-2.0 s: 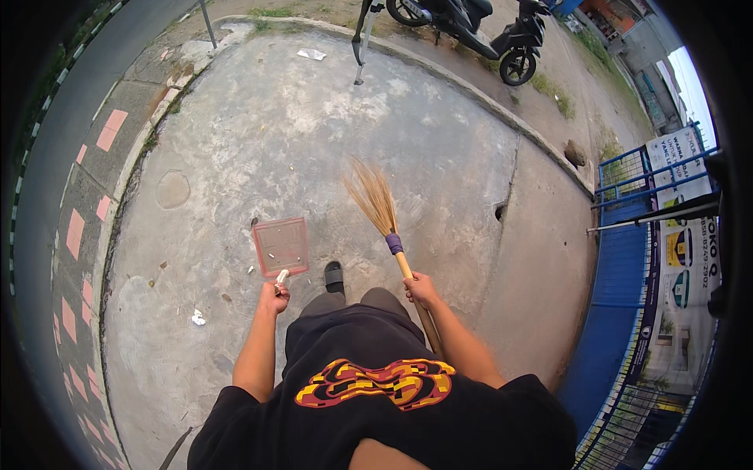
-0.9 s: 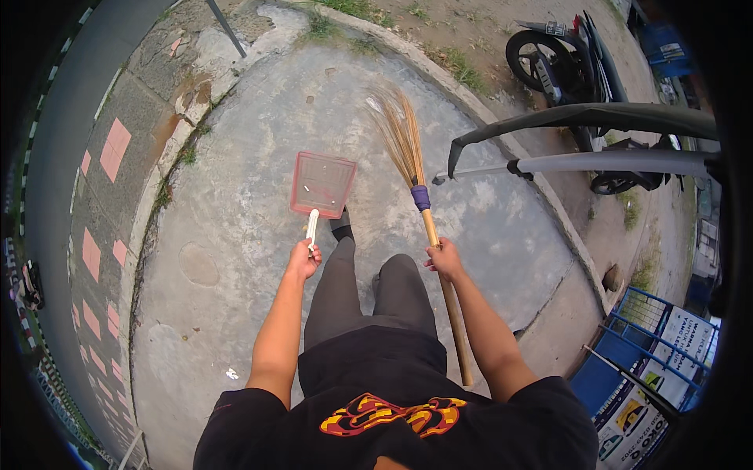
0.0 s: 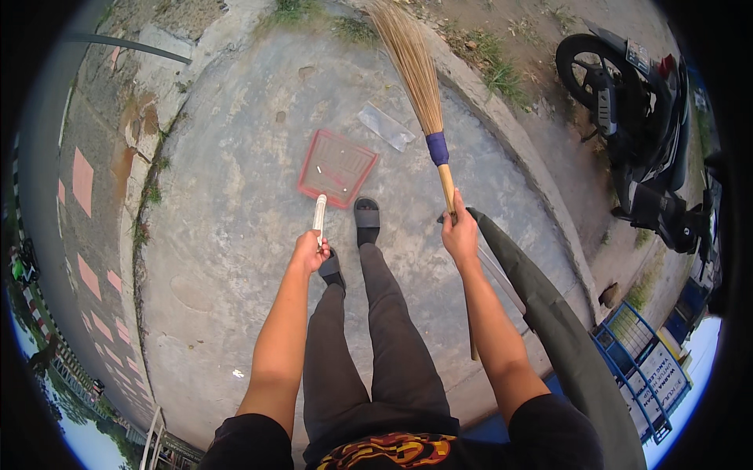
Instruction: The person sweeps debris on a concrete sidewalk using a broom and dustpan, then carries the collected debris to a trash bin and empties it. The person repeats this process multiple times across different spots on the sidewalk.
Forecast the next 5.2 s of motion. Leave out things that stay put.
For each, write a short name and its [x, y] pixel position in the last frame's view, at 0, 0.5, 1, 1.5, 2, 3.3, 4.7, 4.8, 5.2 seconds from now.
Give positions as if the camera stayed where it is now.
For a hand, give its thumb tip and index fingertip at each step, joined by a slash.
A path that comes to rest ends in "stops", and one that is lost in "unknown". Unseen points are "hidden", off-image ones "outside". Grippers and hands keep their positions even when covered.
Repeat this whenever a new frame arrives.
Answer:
straw broom with wooden handle: [438, 148] [430, 156] [431, 242] [392, 269] [409, 207] [385, 268] [372, 278] [378, 259] [364, 239]
pink dustpan with white handle: [337, 170] [338, 169] [322, 172] [328, 174] [312, 184] [292, 194] [289, 186] [291, 186] [294, 181]
clear plastic wrapper: [386, 127] [386, 127] [374, 151] [347, 173] [333, 172] [326, 182] [316, 189] [321, 182] [317, 182]
left hand: [318, 232]/[321, 233] [318, 227]/[320, 223] [304, 228]/[307, 226] [307, 211]/[311, 209] [285, 225]/[288, 223] [272, 240]/[274, 239] [278, 235]/[280, 235] [278, 237]/[279, 237] [278, 231]/[280, 230]
right hand: [448, 216]/[457, 189] [447, 221]/[452, 193] [432, 299]/[442, 279] [392, 318]/[398, 306] [408, 261]/[408, 257] [391, 327]/[398, 311] [390, 324]/[394, 312] [392, 311]/[396, 299] [379, 286]/[384, 277]

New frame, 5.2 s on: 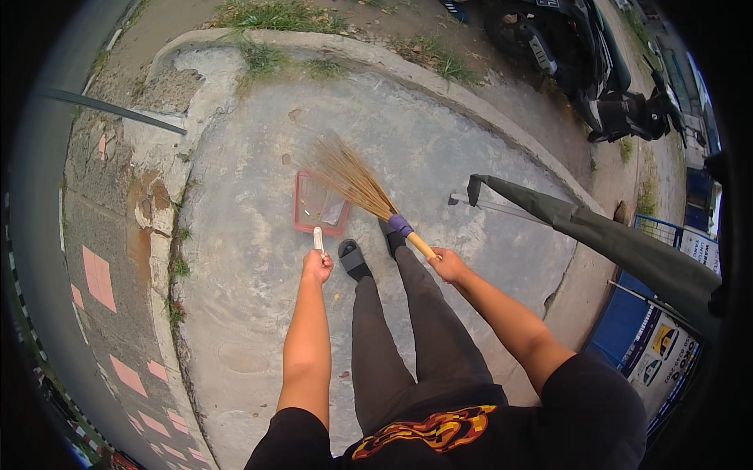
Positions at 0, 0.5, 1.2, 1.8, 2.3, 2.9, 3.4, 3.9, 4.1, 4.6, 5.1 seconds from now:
straw broom with wooden handle: [400, 226] [443, 289] [420, 400] [475, 372] [412, 376] [460, 351] [462, 362] [440, 351] [431, 368] [401, 404] [391, 378]
pink dustpan with white handle: [321, 203] [373, 211] [435, 309] [464, 320] [464, 314] [461, 310] [462, 305] [456, 285] [459, 292] [445, 345] [433, 352]
clear plastic wrapper: [333, 209] [383, 220] [435, 319] [460, 327] [457, 319] [458, 317] [459, 313] [448, 291] [452, 298] [436, 349] [428, 349]
left hand: [321, 251]/[322, 250] [327, 263]/[325, 263] [391, 307]/[389, 311] [452, 305]/[450, 304] [455, 305]/[451, 303] [453, 296]/[451, 296] [450, 285]/[447, 286] [447, 263]/[445, 265] [451, 265]/[449, 266] [467, 312]/[466, 311] [455, 331]/[455, 329]
right hand: [428, 259]/[428, 252] [447, 333]/[447, 325] [396, 420]/[396, 415] [456, 382]/[456, 381] [394, 399]/[395, 396] [442, 366]/[443, 363] [442, 378]/[442, 377] [419, 375]/[419, 370] [410, 390]/[409, 385] [388, 405]/[383, 402] [374, 386]/[371, 380]

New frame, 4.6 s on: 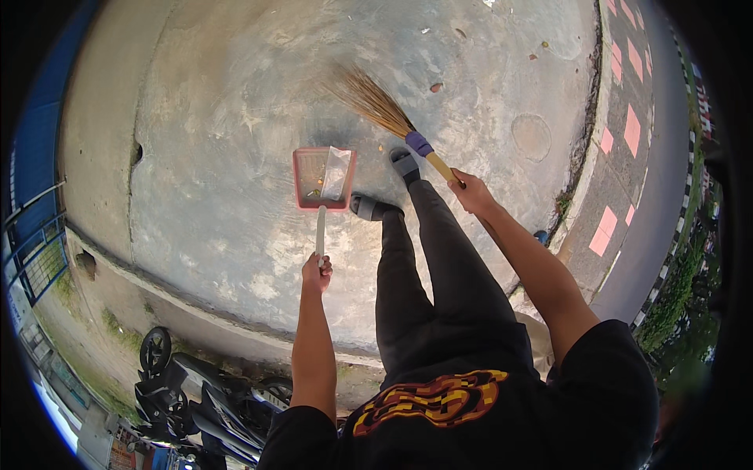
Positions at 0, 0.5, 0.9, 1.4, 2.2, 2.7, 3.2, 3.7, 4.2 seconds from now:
straw broom with wooden handle: [419, 143] [422, 186] [451, 181] [387, 231] [427, 287] [454, 289] [450, 263] [466, 205] [464, 146]
pink dustpan with white handle: [324, 179] [330, 147] [325, 152] [330, 172] [378, 205] [402, 207] [412, 185] [403, 143] [405, 101]
clear plastic wrapper: [337, 174] [339, 155] [335, 155] [337, 181] [381, 215] [407, 218] [414, 198] [412, 154] [413, 111]
left hand: [317, 254]/[319, 254] [309, 196]/[311, 200] [299, 216]/[297, 212] [308, 213]/[310, 212] [345, 238]/[348, 236] [362, 240]/[363, 240] [387, 210]/[388, 212] [366, 181]/[366, 183] [378, 133]/[379, 134]
right hand: [450, 183]/[449, 173] [457, 219]/[452, 209] [472, 228]/[470, 217] [398, 271]/[399, 260] [425, 324]/[425, 313] [449, 331]/[451, 319] [450, 302]/[450, 292] [464, 255]/[467, 244] [473, 183]/[471, 177]

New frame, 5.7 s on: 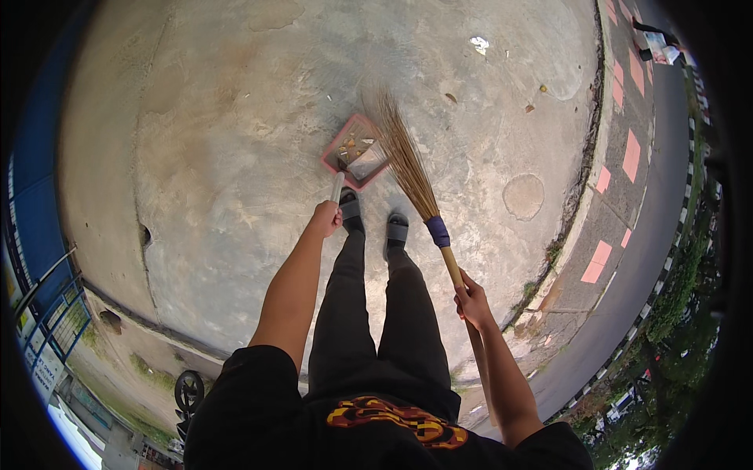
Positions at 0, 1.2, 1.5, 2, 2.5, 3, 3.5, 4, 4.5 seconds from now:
straw broom with wooden handle: [438, 231] [406, 164] [326, 133] [269, 144] [300, 195] [253, 170] [313, 210] [435, 184] [511, 159]
pink dustpan with white handle: [356, 152] [302, 145] [267, 155] [240, 160] [234, 154] [226, 177] [225, 170] [297, 131] [408, 108]
clear plastic wrapper: [368, 162] [317, 138] [280, 150] [250, 158] [245, 154] [235, 179] [237, 169] [310, 136] [416, 118]
left hand: [336, 204]/[336, 205] [294, 224]/[297, 227] [262, 222]/[266, 224] [237, 197]/[241, 200] [235, 213]/[238, 216] [223, 217]/[229, 219] [224, 228]/[225, 231] [257, 193]/[256, 194] [355, 139]/[354, 139]
right hand: [454, 284]/[455, 267] [441, 215]/[436, 200] [364, 179]/[367, 157] [294, 167]/[299, 158] [328, 243]/[335, 221] [278, 192]/[283, 178] [343, 261]/[350, 243] [434, 239]/[436, 229] [509, 198]/[507, 194]

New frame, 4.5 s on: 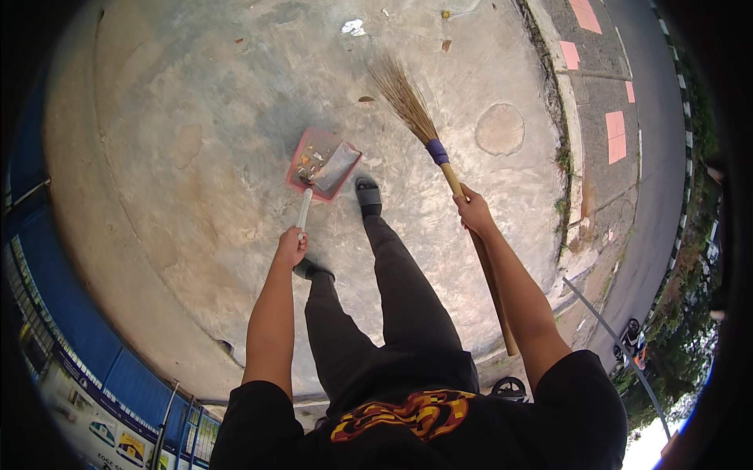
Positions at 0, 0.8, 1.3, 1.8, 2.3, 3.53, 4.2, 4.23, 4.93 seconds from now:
straw broom with wooden handle: [437, 152] [447, 195] [395, 227] [423, 191] [435, 118] [420, 141] [412, 106] [414, 112] [415, 80]
pink dustpan with white handle: [322, 166] [332, 142] [326, 148] [319, 153] [332, 131] [330, 98] [340, 88] stops
clear plastic wrapper: [335, 168] [341, 150] [328, 161] [331, 157] [346, 132] hidden [353, 98] [351, 101] [358, 87]
crumpled white paper: [353, 27] [353, 27] [353, 27] [353, 27] [353, 27] [321, 94] [333, 98] stops
narrow dry brown leaf: [366, 99] [343, 129] [337, 132] [332, 134] [339, 116] hidden hidden hidden hidden
left hand: [300, 229]/[300, 227] [302, 197]/[304, 197] [301, 197]/[304, 196] [300, 214]/[299, 213] [319, 188]/[320, 190] [328, 155]/[329, 155] [349, 129]/[350, 129] [349, 128]/[351, 128] [347, 121]/[348, 124]
right hand: [454, 197]/[454, 187] [462, 246]/[460, 236] [422, 274]/[418, 263] [439, 243]/[439, 233] [456, 169]/[457, 157] [467, 174]/[460, 166] [446, 134]/[444, 127] [453, 146]/[450, 137] [447, 111]/[444, 102]

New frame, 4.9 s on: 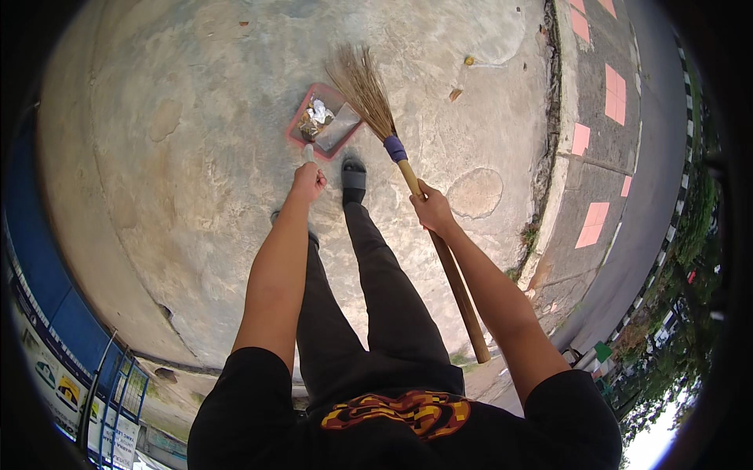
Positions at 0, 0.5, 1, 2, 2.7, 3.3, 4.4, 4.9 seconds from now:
straw broom with wooden handle: [395, 149] [403, 144] [395, 205] [501, 134] [437, 220] [423, 189] [179, 113] [99, 39]
pink dustpan with white handle: [325, 121] [322, 125] [318, 126] [374, 113] [370, 116] [344, 127] [103, 149] [82, 111]
clear plastic wrapper: [339, 128] [336, 128] [326, 140] [385, 125] [375, 132] [355, 140] hidden [89, 99]
crumpled white paper: [319, 112] [315, 117] [310, 124] [363, 105] [351, 111] [334, 122] [146, 143] [123, 116]
yellow lollipop with white stick: [469, 61] [469, 61] [469, 61] [469, 61] [390, 69] hidden hidden hidden
left hand: [315, 164]/[316, 165] [304, 177]/[306, 178] [304, 177]/[306, 178] [344, 158]/[344, 158] [339, 164]/[339, 164] [332, 174]/[331, 175] [144, 182]/[147, 180] [96, 132]/[98, 129]
right hand: [414, 197]/[417, 182] [427, 194]/[431, 175] [425, 259]/[429, 238] [500, 168]/[503, 161] [460, 275]/[456, 260] [444, 234]/[448, 218] [243, 115]/[234, 89] [119, 21]/[129, 11]

